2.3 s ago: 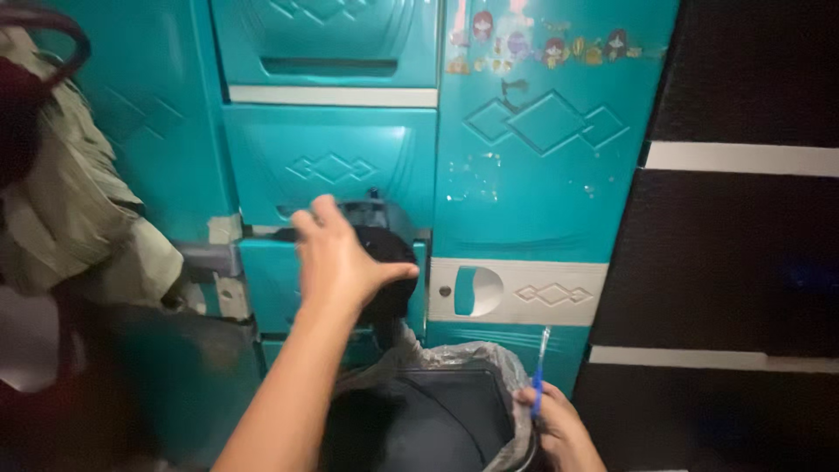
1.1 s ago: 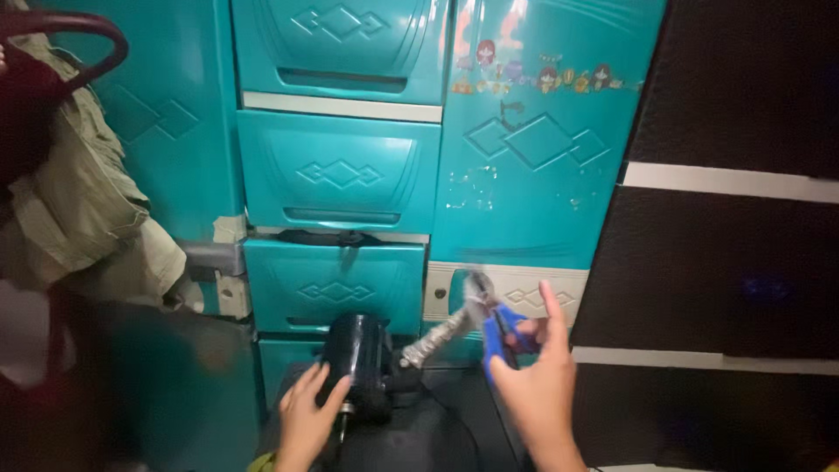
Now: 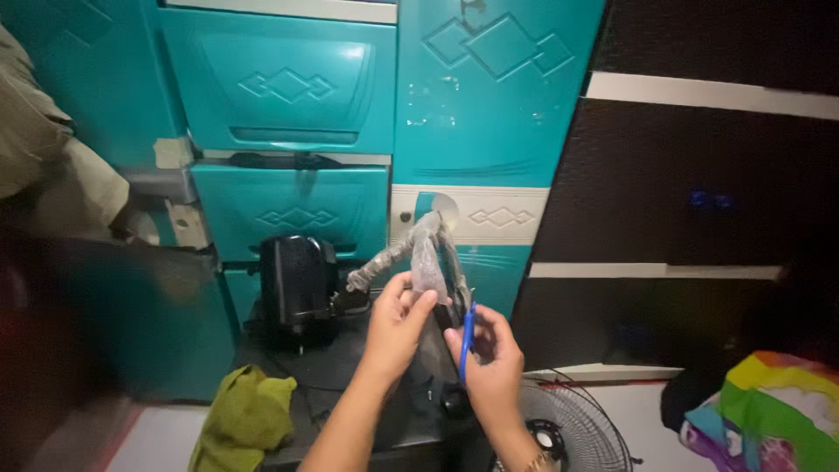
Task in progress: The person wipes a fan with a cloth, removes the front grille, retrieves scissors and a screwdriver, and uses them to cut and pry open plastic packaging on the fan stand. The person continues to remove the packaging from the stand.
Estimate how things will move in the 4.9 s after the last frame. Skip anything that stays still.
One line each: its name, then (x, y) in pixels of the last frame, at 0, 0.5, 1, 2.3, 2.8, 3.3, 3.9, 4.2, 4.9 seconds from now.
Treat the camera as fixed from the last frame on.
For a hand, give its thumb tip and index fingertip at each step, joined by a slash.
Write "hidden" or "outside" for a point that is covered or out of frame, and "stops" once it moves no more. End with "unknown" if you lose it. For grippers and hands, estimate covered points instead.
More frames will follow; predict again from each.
blue-handled scissors: (468, 334) (493, 425) (484, 396) (470, 329) (450, 313) (456, 342) (443, 293) (439, 284) (457, 280)
black fan stand with motor: (361, 288) (340, 297) stops
clear plastic wrapping: (426, 256) (431, 271) (429, 270) (419, 270) (422, 266) (419, 269) (406, 262) (415, 264) (426, 250)
left hand: (433, 296)/(431, 278) (419, 291)/(415, 293) (423, 289)/(420, 286) (426, 299)/(419, 304) (420, 297)/(416, 304) (415, 285)/(412, 288) (422, 289)/(416, 291) (414, 289)/(409, 290) (426, 250)/(421, 254)
right hand: (448, 334)/(468, 309) (473, 436)/(483, 405) (463, 433)/(495, 423) (469, 324)/(467, 344) (442, 307)/(445, 328) (452, 337)/(452, 355) (433, 286)/(442, 307) (437, 271)/(443, 298) (449, 242)/(457, 294)

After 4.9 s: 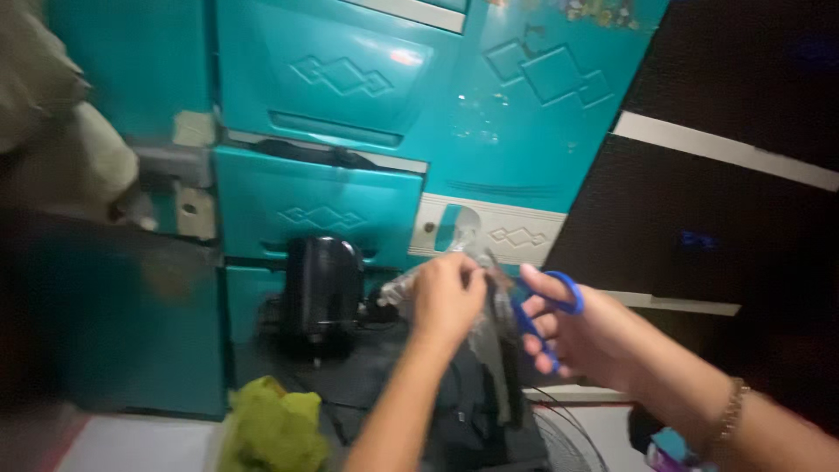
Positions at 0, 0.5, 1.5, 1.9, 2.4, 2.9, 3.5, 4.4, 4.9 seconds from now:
blue-handled scissors: (535, 304) (515, 296) (507, 260) (532, 270) (562, 281) (510, 273) (537, 322) (544, 277) (522, 277)
clear plastic wrapping: (480, 270) (484, 292) (490, 298) (477, 302) (471, 307) (473, 314) (487, 335) (494, 324) (502, 329)
left hand: (481, 270)/(473, 273) (481, 268)/(472, 273) (471, 286)/(464, 290) (453, 284)/(435, 290) (454, 266)/(444, 270) (460, 280)/(452, 281) (467, 309)/(459, 314) (472, 287)/(466, 293) (476, 289)/(471, 294)
right hand: (529, 265)/(533, 318) (514, 263)/(519, 312) (492, 239)/(505, 256) (523, 261)/(529, 280) (551, 280)/(543, 285) (491, 287)/(495, 272) (520, 333)/(520, 319) (521, 262)/(565, 295) (499, 265)/(530, 288)

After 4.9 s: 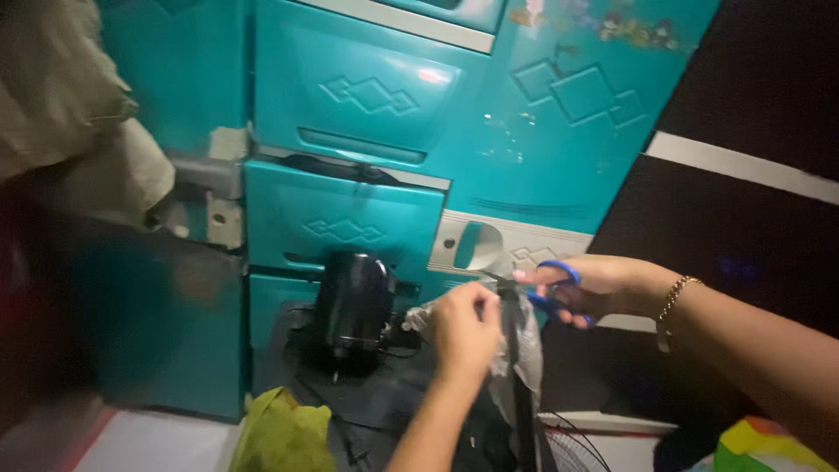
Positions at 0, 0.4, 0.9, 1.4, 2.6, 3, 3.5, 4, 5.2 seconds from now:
blue-handled scissors: (540, 288) (554, 297) (555, 242) (534, 244) (530, 268) (510, 270) (499, 272) (489, 275) (490, 278)
clear plastic wrapping: (516, 341) (501, 342) (500, 325) (505, 328) (497, 338) (486, 337) (490, 342) (492, 341) (495, 351)
left hand: (491, 298)/(486, 303) (493, 291)/(477, 289) (477, 302)/(469, 307) (481, 292)/(474, 294) (464, 295)/(457, 298) (463, 295)/(455, 299) (463, 287)/(461, 288) (472, 293)/(469, 292) (453, 285)/(450, 291)
right hand: (517, 275)/(548, 300) (534, 295)/(553, 311) (582, 240)/(566, 229) (579, 244)/(544, 229) (547, 269)/(526, 249) (535, 270)/(527, 267) (521, 277)/(505, 265) (508, 267)/(497, 267) (522, 288)/(508, 272)

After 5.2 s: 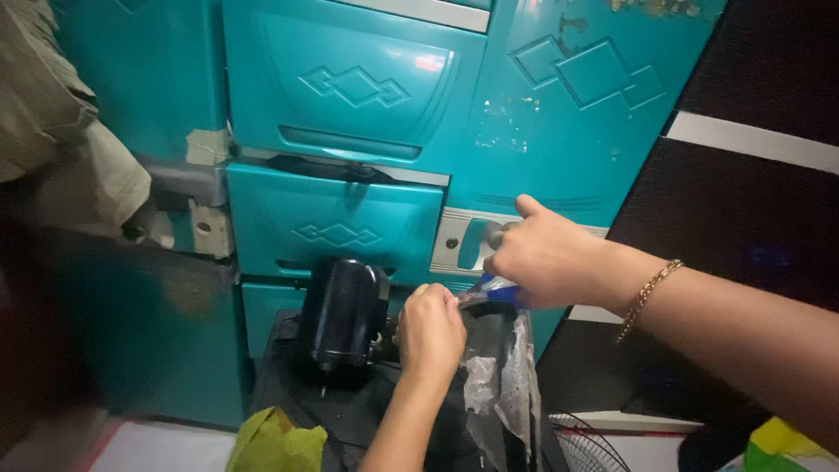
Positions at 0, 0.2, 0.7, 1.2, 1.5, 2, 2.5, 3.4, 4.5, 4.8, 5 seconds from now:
blue-handled scissors: (493, 291) (495, 287) (498, 287) (489, 293) (493, 291) (469, 294) (494, 280) (472, 296) (477, 283) (466, 291) (472, 287)
left hand: (454, 297)/(451, 303) (455, 296)/(451, 303) (446, 318)/(437, 321) (457, 316)/(438, 310) (445, 307)/(442, 308) (452, 297)/(449, 299) (443, 315)/(433, 319) (436, 316)/(432, 312) (434, 320)/(418, 327) (442, 323)/(428, 321) (431, 323)/(426, 318)
right hand: (529, 302)/(513, 283) (528, 292)/(519, 281) (518, 282)/(504, 279) (514, 296)/(509, 286) (526, 292)/(517, 280) (501, 283)/(499, 280) (509, 268)/(513, 273) (512, 296)/(503, 283) (499, 280)/(482, 264) (479, 269)/(472, 275) (503, 275)/(508, 270)

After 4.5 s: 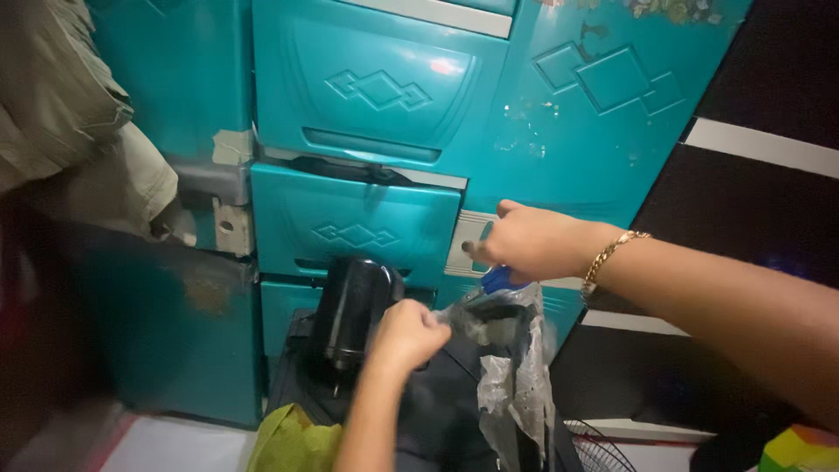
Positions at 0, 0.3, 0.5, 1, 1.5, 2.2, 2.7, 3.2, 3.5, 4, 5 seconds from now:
blue-handled scissors: (494, 282) (484, 289) (491, 286) (483, 304) (499, 276) (469, 315) (479, 246) (541, 249) (569, 261) (590, 276) (542, 341)
clear plastic wrapping: (514, 374) (511, 371) (519, 377) (516, 374) (507, 365) (516, 383) (495, 361) (446, 336) (407, 317) (488, 370) (515, 395)
left hand: (450, 319)/(434, 325) (457, 321)/(444, 319) (447, 321)/(441, 316) (447, 307)/(447, 307) (425, 333)/(422, 336) (432, 319)/(431, 324) (396, 299)/(391, 300) (298, 275)/(294, 274) (195, 217)/(187, 218) (457, 359)/(429, 365) (449, 345)/(441, 349)
right hand: (517, 280)/(500, 264) (497, 268)/(490, 274) (521, 275)/(526, 269) (512, 297)/(513, 282) (535, 286)/(500, 263) (500, 329)/(485, 301) (510, 267)/(500, 246) (561, 278)/(550, 246) (588, 294)/(573, 252) (614, 311)/(599, 264) (524, 358)/(530, 329)

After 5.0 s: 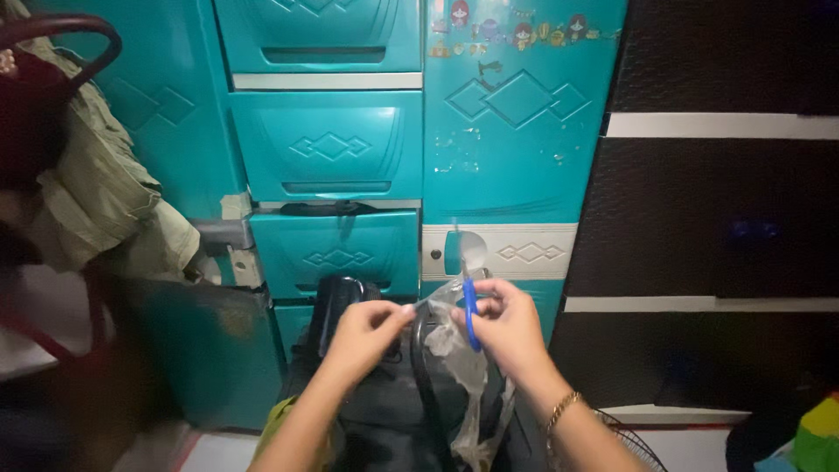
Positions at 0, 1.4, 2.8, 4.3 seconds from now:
blue-handled scissors: (469, 302) (457, 311) (506, 344) hidden
black fan stand with motor: (414, 344) (409, 330) (400, 328) (394, 325)
clear plastic wrapping: (459, 347) (439, 346) (454, 354) (439, 319)
left hand: (407, 316)/(407, 322) (420, 329)/(408, 327) (407, 331)/(405, 340) (491, 381)/(492, 338)
right hand: (453, 314)/(462, 295) (440, 326)/(448, 301) (521, 364)/(508, 325) (492, 360)/(491, 345)

